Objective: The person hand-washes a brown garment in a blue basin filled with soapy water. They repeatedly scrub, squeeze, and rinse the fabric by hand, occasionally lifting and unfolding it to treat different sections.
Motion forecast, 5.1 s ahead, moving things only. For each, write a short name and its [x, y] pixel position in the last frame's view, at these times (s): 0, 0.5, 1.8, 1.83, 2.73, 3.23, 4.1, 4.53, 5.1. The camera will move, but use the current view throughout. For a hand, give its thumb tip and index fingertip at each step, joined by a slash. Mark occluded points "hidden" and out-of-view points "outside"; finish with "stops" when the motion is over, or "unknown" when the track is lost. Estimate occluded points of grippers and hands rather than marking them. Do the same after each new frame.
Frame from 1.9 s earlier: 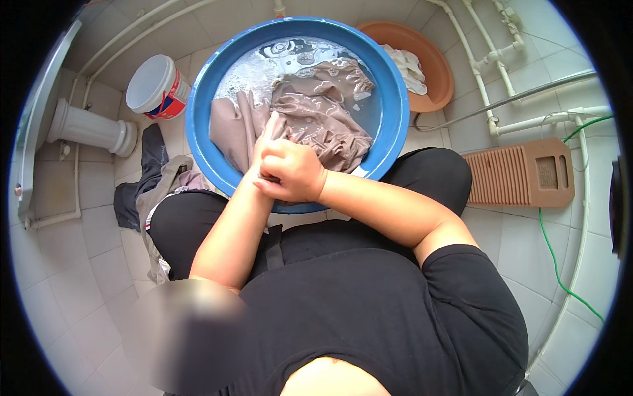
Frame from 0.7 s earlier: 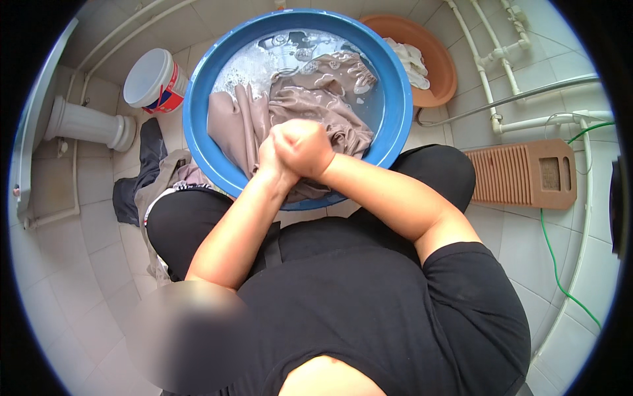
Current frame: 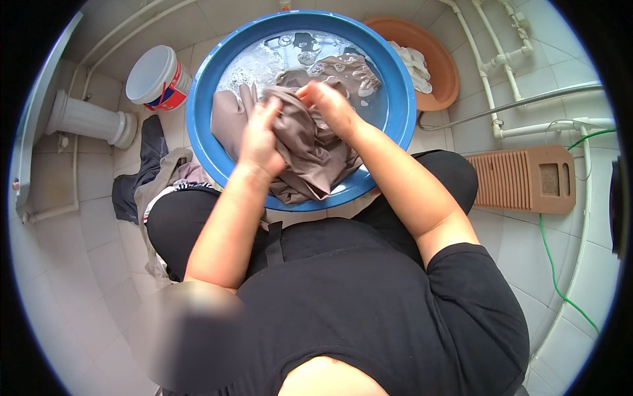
brown garment: [300, 131] [298, 118] [289, 135] [288, 135] [288, 118] [303, 125] [300, 128] [300, 105] [294, 116]
left hand: [273, 98]/[286, 98] [267, 118]/[277, 123] [232, 99]/[247, 92] [229, 99]/[246, 93] [287, 120]/[306, 117] [251, 70]/[266, 72] [283, 83]/[276, 83] [260, 84]/[282, 90] [271, 117]/[289, 113]
right hand: [302, 93]/[298, 104] [268, 164]/[273, 156] [303, 136]/[297, 116] [303, 127]/[295, 110] [291, 111]/[302, 121] [335, 52]/[330, 74] [321, 84]/[326, 73] [261, 148]/[265, 126] [266, 144]/[272, 132]

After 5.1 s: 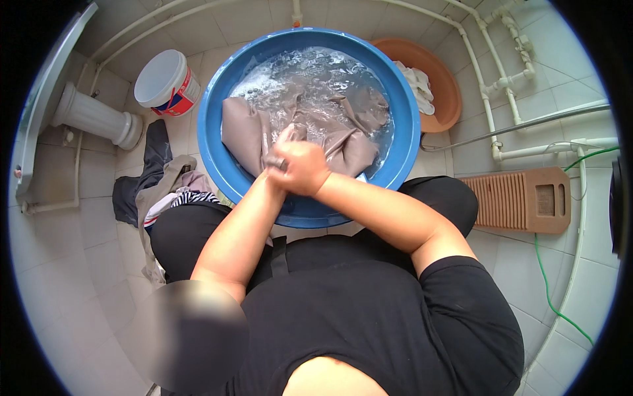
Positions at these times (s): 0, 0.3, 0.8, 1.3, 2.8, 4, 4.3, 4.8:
brown garment: [305, 134] [299, 134] [302, 143] [296, 134] [294, 130] [310, 135] [307, 147] [308, 137]
left hand: [281, 132]/[299, 130] [298, 129]/[317, 131] [313, 153]/[302, 120] [259, 112]/[268, 104] [342, 179]/[333, 145] [274, 146]/[269, 140] [287, 212]/[281, 204] [281, 169]/[277, 149]
right hand: [278, 160]/[284, 148] [288, 141]/[296, 135] [311, 115]/[319, 112] [327, 131]/[315, 117] [339, 111]/[349, 116] [371, 122]/[364, 113] [398, 150]/[406, 143] [366, 129]/[360, 120]

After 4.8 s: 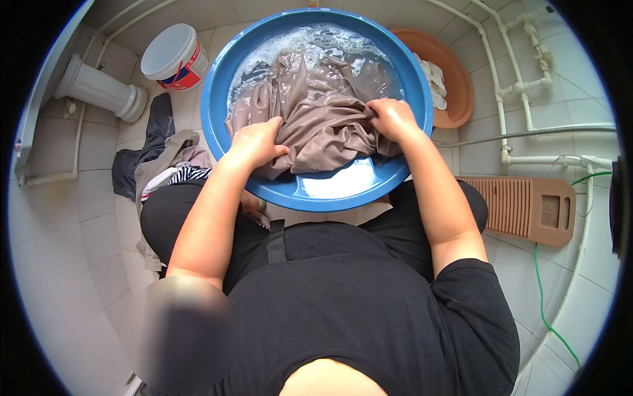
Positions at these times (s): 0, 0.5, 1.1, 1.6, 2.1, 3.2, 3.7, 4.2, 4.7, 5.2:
brown garment: [315, 119] [328, 91] [327, 42] [321, 115] [323, 116] [334, 114] [317, 116] [320, 123] [326, 130] [322, 114]
left hand: [284, 149]/[281, 129] [230, 51]/[229, 49] [214, 25]/[211, 26] [299, 153]/[299, 145] [261, 102]/[264, 98] [303, 106]/[299, 98] [283, 89]/[296, 96] [306, 97]/[320, 102] [336, 104]/[341, 108] [291, 94]/[299, 99]
right hand: [375, 115]/[369, 106] [431, 36]/[419, 33] outside [369, 142]/[367, 136] [380, 101]/[375, 95] [379, 61]/[367, 69] [296, 135]/[296, 120] [304, 106]/[311, 120] [334, 75]/[334, 93] [293, 143]/[293, 123]

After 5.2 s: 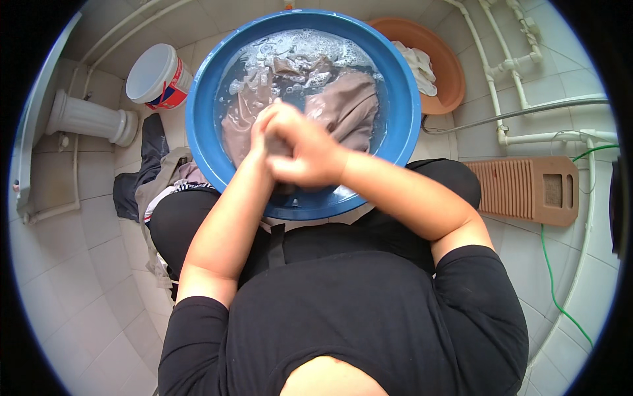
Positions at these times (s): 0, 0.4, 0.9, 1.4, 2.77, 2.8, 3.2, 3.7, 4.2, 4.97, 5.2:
brown garment: [307, 119] [310, 127] [310, 128] [308, 135] [308, 122] [308, 122] [304, 123] [308, 120] stops
left hand: [276, 101]/[284, 106] [285, 107]/[292, 122] [292, 102]/[306, 108] [274, 140]/[277, 124] [291, 102]/[275, 81] [295, 107]/[280, 85] [273, 88]/[276, 88] [272, 96]/[288, 91] [262, 97]/[290, 97] [267, 93]/[280, 91] [274, 97]/[287, 99]
right hand: [278, 154]/[275, 134] [268, 160]/[282, 160] [290, 114]/[302, 120] [344, 110]/[343, 100] [305, 85]/[318, 72] [306, 92]/[317, 79] [295, 93]/[304, 85] [272, 96]/[278, 104] [255, 124]/[267, 128] [267, 115]/[270, 108] [271, 106]/[282, 110]

